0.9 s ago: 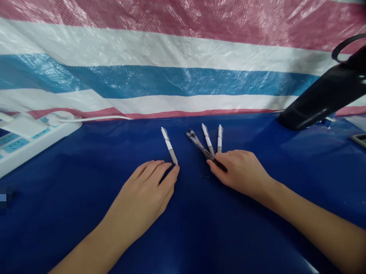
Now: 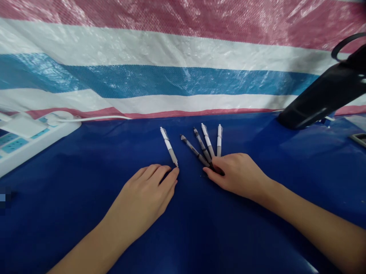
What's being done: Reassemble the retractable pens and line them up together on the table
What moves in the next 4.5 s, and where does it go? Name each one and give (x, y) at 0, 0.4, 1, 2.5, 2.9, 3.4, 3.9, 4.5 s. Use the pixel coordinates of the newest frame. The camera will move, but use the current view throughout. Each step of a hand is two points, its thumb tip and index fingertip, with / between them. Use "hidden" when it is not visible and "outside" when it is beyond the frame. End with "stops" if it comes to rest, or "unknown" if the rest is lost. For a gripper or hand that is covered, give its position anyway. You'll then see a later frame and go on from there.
white pen with gray grip: (169, 147) (169, 147) (168, 147) (155, 184) (167, 185) (173, 192) (182, 195) (182, 193)
left hand: (174, 185)/(179, 172) (175, 184)/(178, 176) (172, 180)/(179, 167) (178, 189)/(189, 175) (181, 194)/(190, 180) (180, 198)/(191, 183) (183, 200)/(185, 191) (184, 199)/(176, 202)
right hand: (207, 169)/(221, 173) (207, 169)/(219, 172) (206, 181)/(205, 179) (207, 172)/(205, 174) (208, 170)/(203, 172) (207, 190)/(199, 185) (201, 200)/(203, 192) (203, 194)/(209, 190)

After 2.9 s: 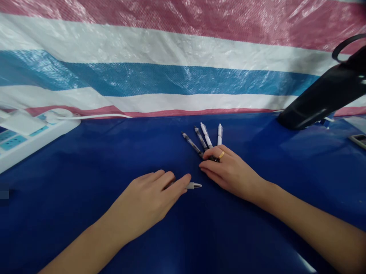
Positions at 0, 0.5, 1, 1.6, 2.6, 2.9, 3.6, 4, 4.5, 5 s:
white pen with gray grip: (166, 184) (172, 191) (181, 194) (181, 191) (180, 191) (181, 190) (176, 180) (175, 178) (177, 184) (177, 183)
gray pen grip section: hidden hidden (194, 192) (195, 189) (197, 186) (198, 184) (218, 154) hidden hidden hidden
left hand: (181, 193)/(190, 179) (179, 197)/(191, 182) (182, 199)/(185, 190) (183, 198)/(175, 201) (183, 197)/(175, 201) (183, 195)/(183, 190) (178, 184)/(182, 178) (178, 182)/(180, 175) (181, 189)/(182, 180) (178, 189)/(176, 187)
right hand: (207, 170)/(203, 171) (206, 189)/(198, 184) (200, 199)/(202, 192) (202, 193)/(208, 189) (202, 191)/(204, 188) (203, 188)/(203, 184) (221, 153)/(214, 146) (214, 163)/(207, 160) (209, 169)/(204, 167) (209, 173)/(206, 174)

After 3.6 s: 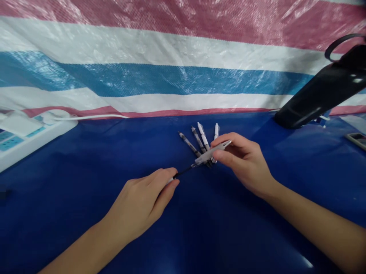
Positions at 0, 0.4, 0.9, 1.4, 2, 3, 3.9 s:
gray pen grip section: (212, 152) hidden hidden hidden hidden (211, 166) (208, 158)
left hand: (174, 182)/(178, 177) (173, 181)/(176, 174) (177, 188)/(178, 179) (174, 188)/(172, 186) (175, 189)/(174, 187) (175, 188)/(175, 185) (171, 183)/(173, 178)
right hand: (215, 151)/(209, 145) (210, 162)/(203, 159) (205, 168)/(201, 167) (205, 172)/(203, 173) (203, 179)/(202, 180) (207, 172)/(200, 170) (216, 144)/(205, 156)

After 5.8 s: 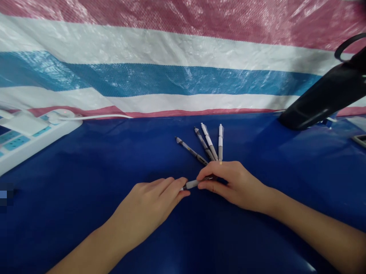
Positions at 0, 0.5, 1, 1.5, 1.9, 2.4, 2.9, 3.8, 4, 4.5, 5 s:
white pen with gray grip: (181, 188) (181, 187) (181, 186) (181, 187) (181, 186) (181, 187) (181, 188) (181, 178) stops
left hand: (185, 196)/(186, 184) (184, 194)/(183, 186) (185, 192)/(184, 184) (185, 193)/(184, 184) (185, 194)/(184, 185) (185, 194)/(184, 185) (184, 195)/(184, 185) (173, 179)/(172, 171) (175, 181)/(171, 172) (178, 186)/(171, 180) (175, 182)/(175, 174)
right hand: (203, 187)/(199, 182) (204, 191)/(197, 184) (202, 189)/(201, 183) (202, 192)/(199, 182) (203, 189)/(200, 182) (203, 191)/(203, 185) (204, 191)/(204, 187) (207, 186)/(211, 185) stops

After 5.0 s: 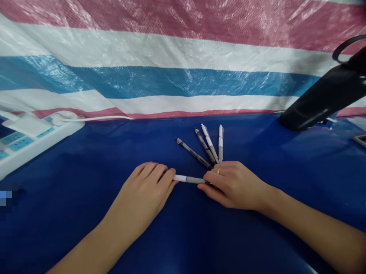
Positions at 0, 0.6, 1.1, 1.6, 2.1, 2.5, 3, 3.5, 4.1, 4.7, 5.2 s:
dark gray retractable pen: (194, 154) (194, 154) (194, 154) (194, 154) (194, 154) (194, 153) (187, 159) (184, 163) (182, 167) (183, 167) (184, 163)
white pen with gray grip: (182, 179) (191, 158) (189, 160) (189, 160) (189, 160) (189, 160) (185, 166) (181, 168) (179, 171) (179, 171) (185, 168)
black pen with gray grip: (205, 146) (205, 146) (205, 146) (205, 146) (202, 147) (197, 150) (189, 154) (185, 158) (183, 160) (183, 161) (183, 158)
white pen with gray grip: (209, 142) (209, 142) (209, 142) (209, 142) (206, 142) (199, 146) (190, 150) (186, 153) stops
white pen with gray grip: (221, 143) (221, 143) (221, 143) (220, 141) (211, 142) (203, 144) (195, 149) (191, 152) (190, 154) (190, 154) (192, 150)
left hand: (175, 182)/(175, 174) (181, 193)/(185, 186) (182, 192)/(185, 187) (182, 195)/(193, 181) (184, 195)/(192, 183) (183, 195)/(191, 183) (183, 197)/(192, 184) (185, 197)/(195, 186) (182, 194)/(192, 184) (179, 189)/(186, 181) (179, 188)/(184, 181)
right hand: (203, 188)/(211, 187) (204, 177)/(218, 182) (202, 186)/(215, 184) (213, 156)/(215, 149) (215, 158)/(209, 156) (212, 163)/(205, 160) (209, 168)/(199, 164) (200, 188)/(196, 172) (203, 190)/(193, 174) (207, 187)/(195, 176) (212, 176)/(198, 169)

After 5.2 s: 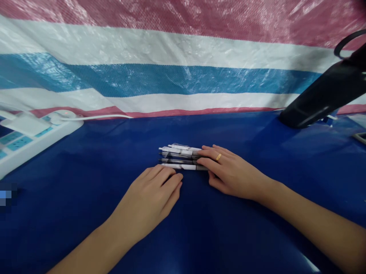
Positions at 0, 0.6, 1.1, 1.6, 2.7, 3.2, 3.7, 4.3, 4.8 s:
right hand: (211, 174)/(198, 167) (213, 167)/(198, 160) (207, 182)/(203, 181) stops

